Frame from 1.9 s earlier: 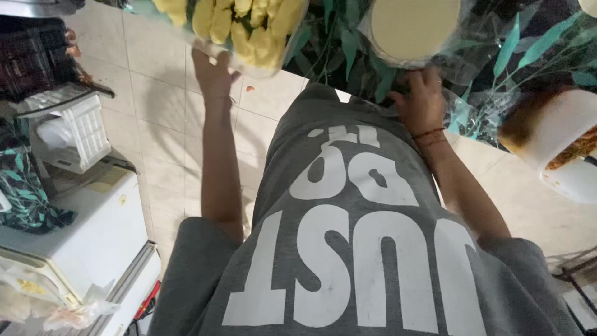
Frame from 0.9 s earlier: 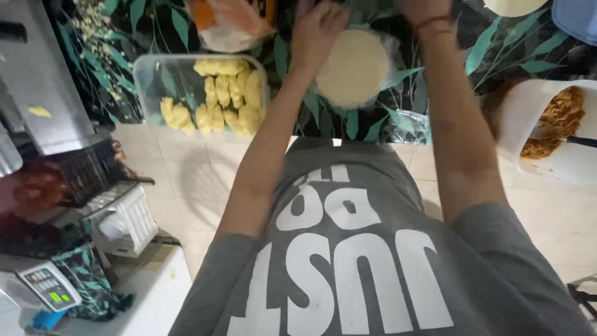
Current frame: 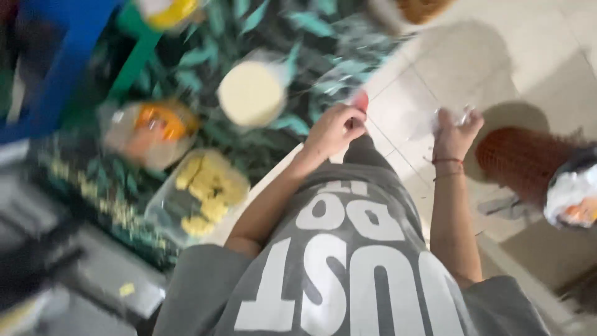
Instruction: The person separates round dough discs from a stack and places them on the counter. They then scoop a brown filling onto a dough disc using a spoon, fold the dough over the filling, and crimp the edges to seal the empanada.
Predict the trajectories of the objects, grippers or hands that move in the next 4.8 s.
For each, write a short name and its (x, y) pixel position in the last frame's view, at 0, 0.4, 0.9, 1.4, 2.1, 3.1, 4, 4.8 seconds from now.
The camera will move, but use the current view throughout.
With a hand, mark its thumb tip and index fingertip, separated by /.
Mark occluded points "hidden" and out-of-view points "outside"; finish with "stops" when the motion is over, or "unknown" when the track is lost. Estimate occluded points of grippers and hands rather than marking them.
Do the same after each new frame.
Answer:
clear plastic wrapper: (438, 121) (467, 174) (532, 221) (581, 222) (529, 200) (547, 201) hidden hidden
stack of dough discs on plastic film: (252, 93) (252, 93) (252, 93) (252, 93) (252, 93) hidden hidden (226, 57)
left hand: (366, 129)/(367, 118) (425, 112)/(423, 111) (497, 179)/(503, 171) (462, 196)/(459, 192) (453, 200)/(448, 194) (454, 197)/(451, 190) (296, 78)/(294, 85) (185, 46)/(192, 49)
right hand: (442, 109)/(467, 111) (488, 168)/(501, 163) (527, 220)/(535, 226) (581, 238)/(592, 245) (516, 194)/(520, 186) (553, 203)/(551, 211) (340, 142)/(330, 128) (251, 43)/(248, 15)

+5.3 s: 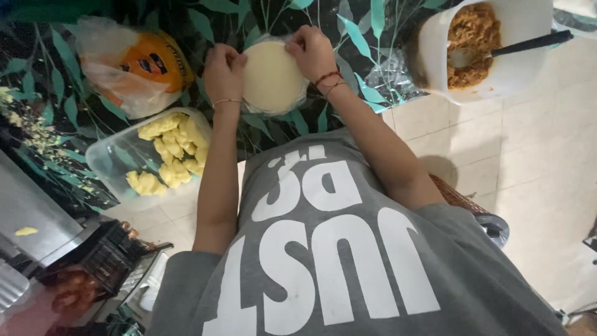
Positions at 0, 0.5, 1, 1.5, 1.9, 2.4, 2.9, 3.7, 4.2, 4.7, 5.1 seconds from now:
round dough disc: hidden hidden hidden hidden (230, 77) (237, 83) (271, 77) (359, 49) (343, 52) (345, 60) (345, 60)
round dough disc: hidden hidden hidden hidden (266, 66) (264, 69) (297, 66) (239, 63) (267, 77) (267, 77) (261, 70)
left hand: (242, 56)/(236, 60) (248, 67)/(245, 73) (255, 70)/(243, 59) (254, 66)/(247, 68) (249, 83)/(257, 74) (268, 69)/(276, 63) (285, 81)/(292, 82) (222, 72)/(225, 78) (333, 106)/(346, 93) (234, 58)/(230, 60) (272, 91)/(277, 87)
right hand: (289, 42)/(297, 46) (292, 65)/(288, 27) (276, 67)/(273, 38) (288, 64)/(298, 39) (304, 78)/(313, 72) (324, 57)/(316, 79) (296, 81)/(291, 68) (387, 46)/(385, 48) (376, 59)/(376, 65) (313, 81)/(309, 59) (279, 76)/(304, 38)

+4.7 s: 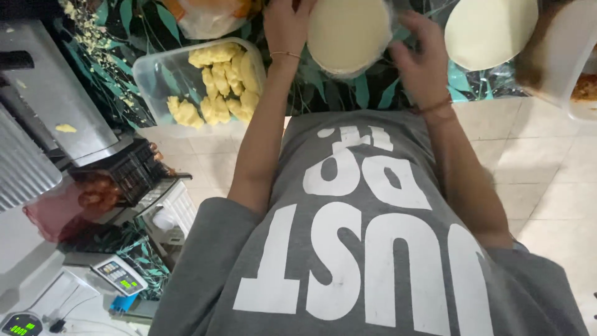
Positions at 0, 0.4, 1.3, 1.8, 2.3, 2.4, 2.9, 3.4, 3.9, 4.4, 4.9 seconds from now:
stack of dough discs on plastic film: (349, 33) (345, 19) (355, 31) (354, 10) (351, 31) stops
round dough disc: (349, 31) (345, 17) (356, 29) (337, 50) (470, 12) stops
round dough disc: hidden hidden hidden hidden hidden hidden hidden (337, 63) (344, 66) (362, 48) (355, 25)
round dough disc: hidden hidden hidden hidden hidden hidden hidden (340, 63) (346, 66) (365, 50) (358, 28)
left hand: outside (350, 47)/(358, 42) (366, 35)/outside (334, 67)/(321, 22) (374, 39)/outside (366, 58)/outside (362, 73)/outside (328, 60)/(335, 25) (340, 62)/(332, 70) (344, 64)/(343, 63) (345, 62)/(347, 63)
right hand: (398, 46)/(405, 17) (357, 30)/outside (391, 15)/(398, 15) (357, 49)/(359, 51) (434, 10)/outside (393, 20)/(395, 12) (392, 31)/(389, 30) (337, 66)/(342, 69) (353, 73)/(364, 69) (339, 80)/(357, 33) (377, 44)/(382, 19)

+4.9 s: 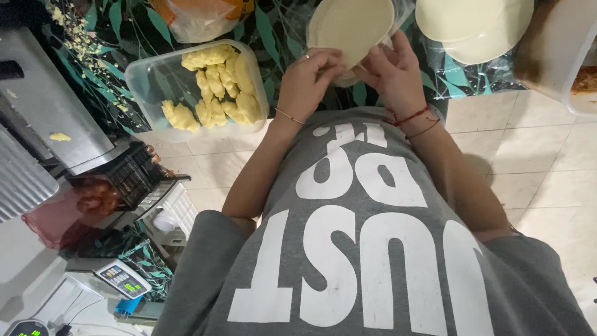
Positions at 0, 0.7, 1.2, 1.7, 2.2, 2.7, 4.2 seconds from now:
round dough disc: (349, 28) (360, 32) (336, 27) hidden hidden hidden hidden
round dough disc: (353, 31) (366, 39) (380, 43) outside hidden hidden hidden
left hand: (340, 65)/(342, 66) (346, 34)/(339, 42) (290, 16)/(293, 24) outside (345, 36)/(341, 7) (364, 87)/(359, 23) (364, 90)/(362, 29)
right hand: (371, 47)/(376, 21) (384, 45)/(390, 53) (391, 54)/(387, 45) outside (380, 45)/(400, 24) (383, 37)/(395, 37) (393, 53)/(402, 45)

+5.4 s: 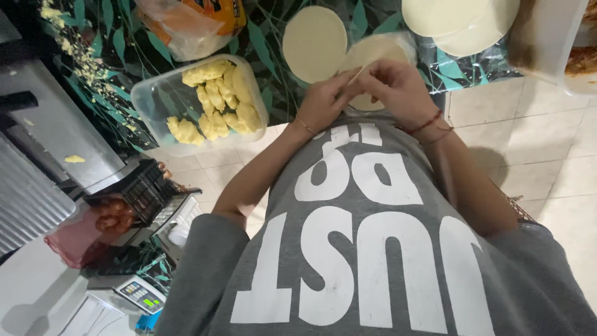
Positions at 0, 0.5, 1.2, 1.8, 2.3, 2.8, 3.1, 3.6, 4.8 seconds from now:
round dough disc: (353, 82) (337, 2) (338, 0) outside outside outside outside hidden hidden
round dough disc: hidden hidden hidden hidden hidden (386, 70) (343, 47) (309, 76) (309, 76)
left hand: (355, 89)/(362, 68) (342, 21)/outside (344, 61)/(351, 49) (378, 112)/(401, 59) (388, 99)/(405, 62) (398, 111)/(407, 59) (322, 71)/(329, 57) (368, 95)/(375, 46) (397, 97)/(400, 83)
right hand: (360, 78)/(360, 86) (394, 92)/(407, 94) (397, 97)/(404, 100) (408, 103)/(408, 103) (412, 84)/(418, 94) (390, 82)/(401, 102) (418, 74)/(416, 74) (397, 91)/(422, 69) (401, 79)/(404, 92)

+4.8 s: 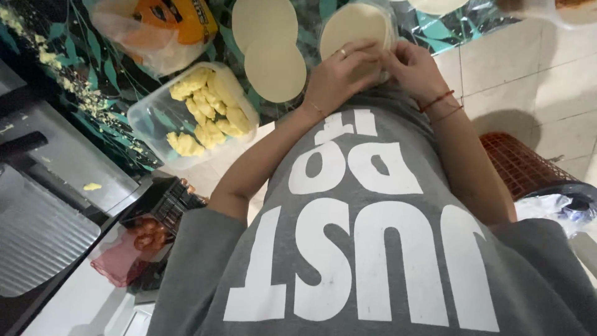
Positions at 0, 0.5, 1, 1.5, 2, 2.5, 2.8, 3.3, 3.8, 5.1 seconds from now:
round dough disc: (355, 43) (356, 40) (352, 39) (346, 36) (242, 2) outside stops
round dough disc: hidden hidden hidden hidden (360, 43) (345, 56) (344, 7) outside stops
left hand: (378, 72)/(377, 56) (369, 68)/(363, 70) (365, 60)/(349, 67) (339, 57)/(331, 64) (263, 3)/(263, 3) (332, 40)/(335, 6) (300, 33)/(303, 16) (357, 79)/(364, 72) (374, 94)/(368, 70) (360, 59)/(358, 51)
right hand: (382, 52)/(389, 65) (395, 53)/(394, 68) (388, 55)/(390, 68) (379, 55)/(382, 67) (377, 52)/(385, 65) (352, 67)/(355, 74) outside (379, 82)/(395, 84) (386, 78)/(390, 92) (374, 63)/(372, 76)

